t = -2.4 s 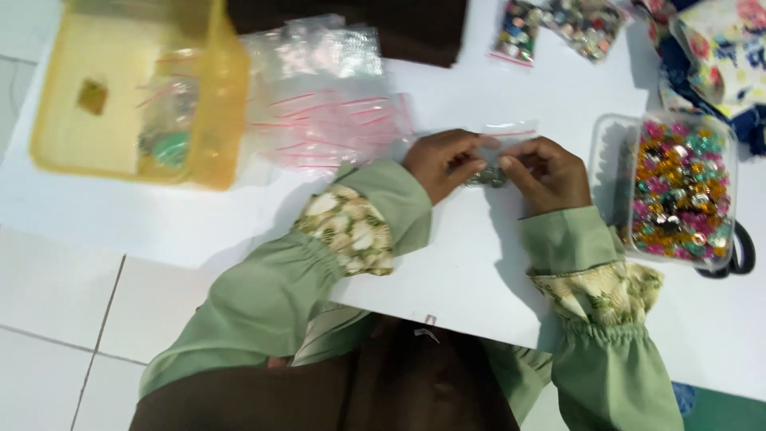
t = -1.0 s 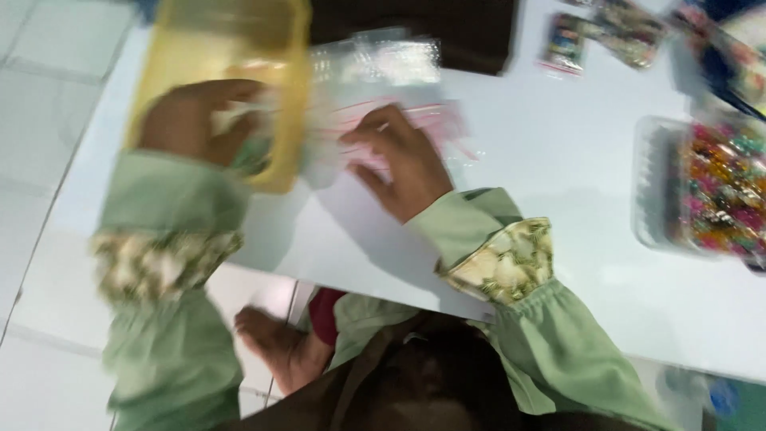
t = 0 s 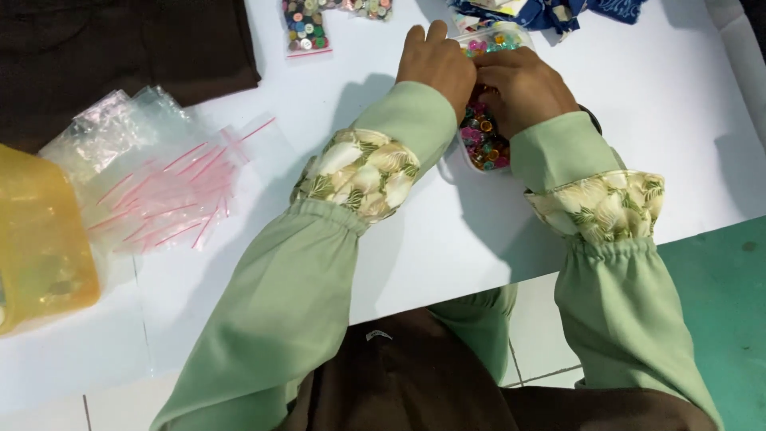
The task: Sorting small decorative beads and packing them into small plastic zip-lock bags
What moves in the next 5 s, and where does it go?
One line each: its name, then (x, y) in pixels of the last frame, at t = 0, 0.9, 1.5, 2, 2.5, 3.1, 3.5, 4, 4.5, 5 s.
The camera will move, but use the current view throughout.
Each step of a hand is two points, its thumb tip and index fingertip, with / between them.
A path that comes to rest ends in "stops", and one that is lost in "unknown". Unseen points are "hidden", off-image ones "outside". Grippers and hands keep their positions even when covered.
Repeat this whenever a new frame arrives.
bunch of orange beads: hidden hidden hidden (476, 70) (361, 126) (356, 144) stops
left hand: (450, 96)/(452, 93) (486, 74)/(494, 59) (452, 114)/(458, 104) (469, 85)/(476, 70) (361, 131)/(367, 111) (348, 128)/(359, 101) (435, 75)/(453, 70) (448, 91)/(451, 94) (480, 87)/(486, 69) (475, 92)/(490, 77)
right hand: (485, 91)/(468, 82) (504, 75)/(502, 69) (491, 91)/(478, 88) (500, 77)/(495, 70) (384, 148)/(368, 138) (388, 128)/(377, 115) (479, 67)/(462, 54) (483, 86)/(475, 80) (498, 133)/(484, 107) (513, 106)/(497, 100)

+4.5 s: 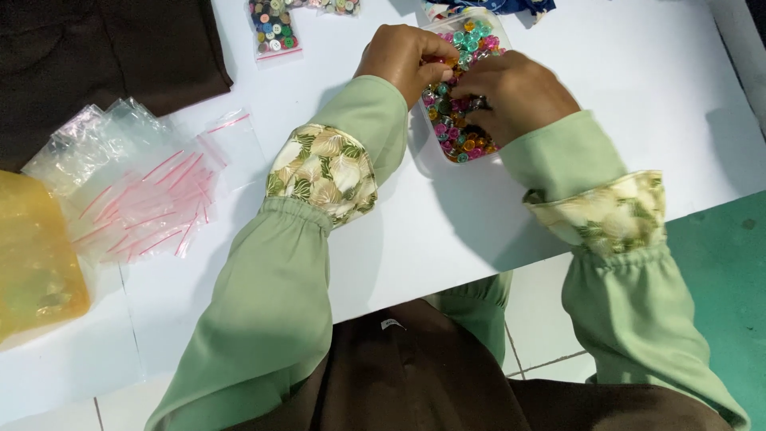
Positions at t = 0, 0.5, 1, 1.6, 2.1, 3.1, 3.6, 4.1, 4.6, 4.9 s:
left hand: (450, 73)/(455, 54) (446, 79)/(459, 62) (449, 96)/(465, 75) (437, 93)/(475, 68) (411, 93)/(429, 62) (276, 116)/(298, 99) (309, 132)/(308, 99) (321, 132)/(324, 98) (386, 96)/(385, 53) (459, 84)/(490, 58)
right hand: (472, 119)/(455, 93) (482, 90)/(464, 85) (467, 151)/(453, 133) (472, 141)/(456, 129) (464, 127)/(452, 109) (319, 121)/(308, 116) (324, 121)/(308, 115) (442, 88)/(432, 69) (490, 120)/(480, 107) (532, 89)/(504, 78)

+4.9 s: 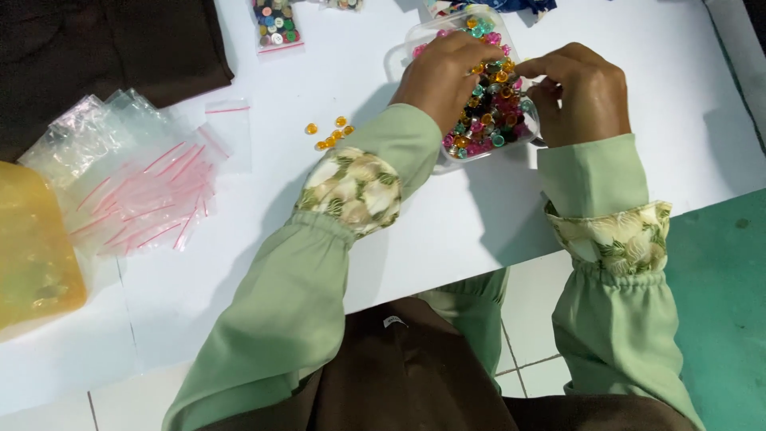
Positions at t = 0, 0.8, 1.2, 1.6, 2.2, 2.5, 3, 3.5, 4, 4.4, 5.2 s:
bunch of orange beads: (332, 133) (332, 133) (332, 133) (332, 133) (332, 133) (332, 133) (339, 127) (337, 133) (333, 131) (322, 140) (315, 140)
left hand: (467, 78)/(498, 51) (486, 65)/(502, 52) (501, 57)/(512, 40) (491, 55)/(501, 37) (477, 53)/(485, 38) (336, 89)/(342, 75) (310, 135)/(306, 107) (325, 160)/(295, 91) (319, 170)/(299, 92) (320, 165)/(303, 97) (326, 172)/(305, 104)
right hand: (540, 83)/(513, 71) (516, 81)/(512, 76) (520, 71)/(521, 62) (511, 66)/(510, 56) (501, 64)/(496, 55) (386, 95)/(372, 85) (349, 105)/(328, 100) (344, 120)/(322, 102) (335, 137)/(316, 103) (338, 142)/(321, 118) (348, 117)/(345, 111)

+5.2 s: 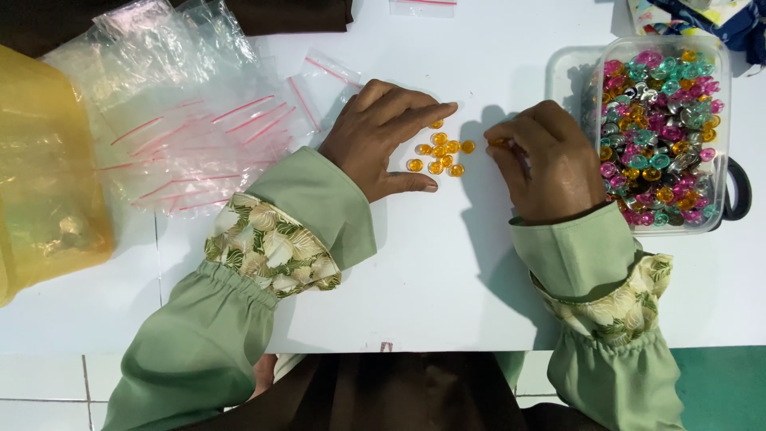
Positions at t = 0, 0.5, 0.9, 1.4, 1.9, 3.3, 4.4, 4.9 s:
bunch of orange beads: (440, 153) (437, 157) (437, 157) (431, 153) (430, 155) (467, 138) (484, 145) (474, 137)
left hand: (434, 191)/(451, 109) (435, 193)/(450, 108) (435, 192)/(449, 109) (435, 193)/(449, 108) (434, 196)/(443, 83) (426, 172)/(446, 118) (449, 144)/(468, 112) (493, 150)/(510, 147)
right hand: (495, 140)/(494, 132) (454, 148)/(449, 142) (464, 147)/(462, 140) (453, 152)/(456, 147) (437, 139)/(428, 133) (471, 158)/(484, 105) (519, 192)/(546, 120) (597, 109)/(593, 101)

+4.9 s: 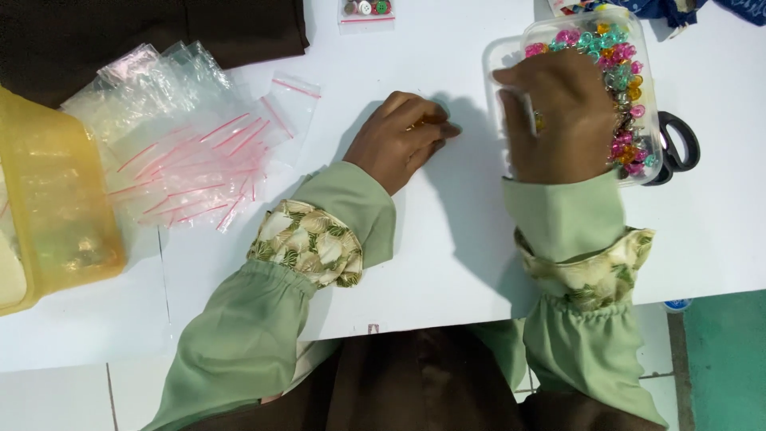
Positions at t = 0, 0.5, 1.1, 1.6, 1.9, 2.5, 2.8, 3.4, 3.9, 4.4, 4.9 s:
small clear zip bag with red seal: (291, 105) (291, 105) (291, 105) (287, 101) (303, 97) (353, 137) (347, 143) (345, 160) (339, 157) (336, 158) (331, 155)
bunch of orange beads: (421, 123) (418, 129) (397, 133) (369, 135) stops
left hand: (444, 135)/(456, 128) (409, 139)/(415, 129) (393, 201)/(395, 176) (212, 119)/(197, 70) (210, 117)/(195, 69) (348, 151)/(348, 140) (339, 146)/(336, 140) (353, 152)/(334, 150) (362, 165)/(355, 129) (367, 173)/(350, 119) (358, 167)/(341, 116)
right hand: (514, 81)/(504, 74) (440, 131)/(431, 126) (426, 130)/(419, 118) (314, 109)/(304, 81) (316, 95)/(319, 96) (371, 124)/(367, 113) (358, 133)/(347, 118) (339, 166)/(347, 152) (337, 181)/(341, 166) (348, 172)/(358, 163) (347, 166)/(350, 167)

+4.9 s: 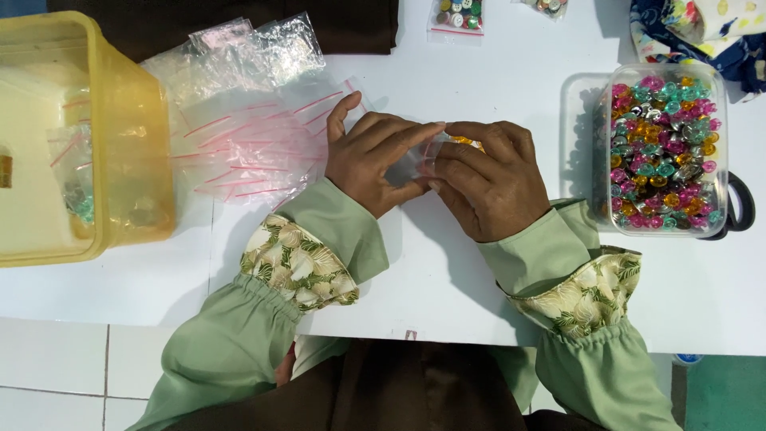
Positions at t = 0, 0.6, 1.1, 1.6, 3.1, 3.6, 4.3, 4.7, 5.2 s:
small clear zip bag with red seal: (414, 159) (417, 149) (429, 152) (453, 145) (439, 148) (443, 152) (437, 142) stops
bunch of orange beads: (467, 144) (467, 144) (484, 145) (496, 150) (473, 153) (463, 158) (469, 165) stops
left hand: (435, 176)/(442, 125) (437, 164)/(428, 125) (439, 175)/(434, 128) (463, 165)/(461, 119) (453, 169)/(446, 121) (457, 171)/(451, 124) (451, 164)/(442, 117) stops
right hand: (430, 173)/(431, 175) (536, 116)/(520, 105) (505, 153)/(498, 130) (505, 153)/(502, 140) (495, 143)/(488, 137) (506, 129)/(489, 124) (471, 140)/(459, 138) (477, 147)/(466, 150) (504, 124)/(493, 119)

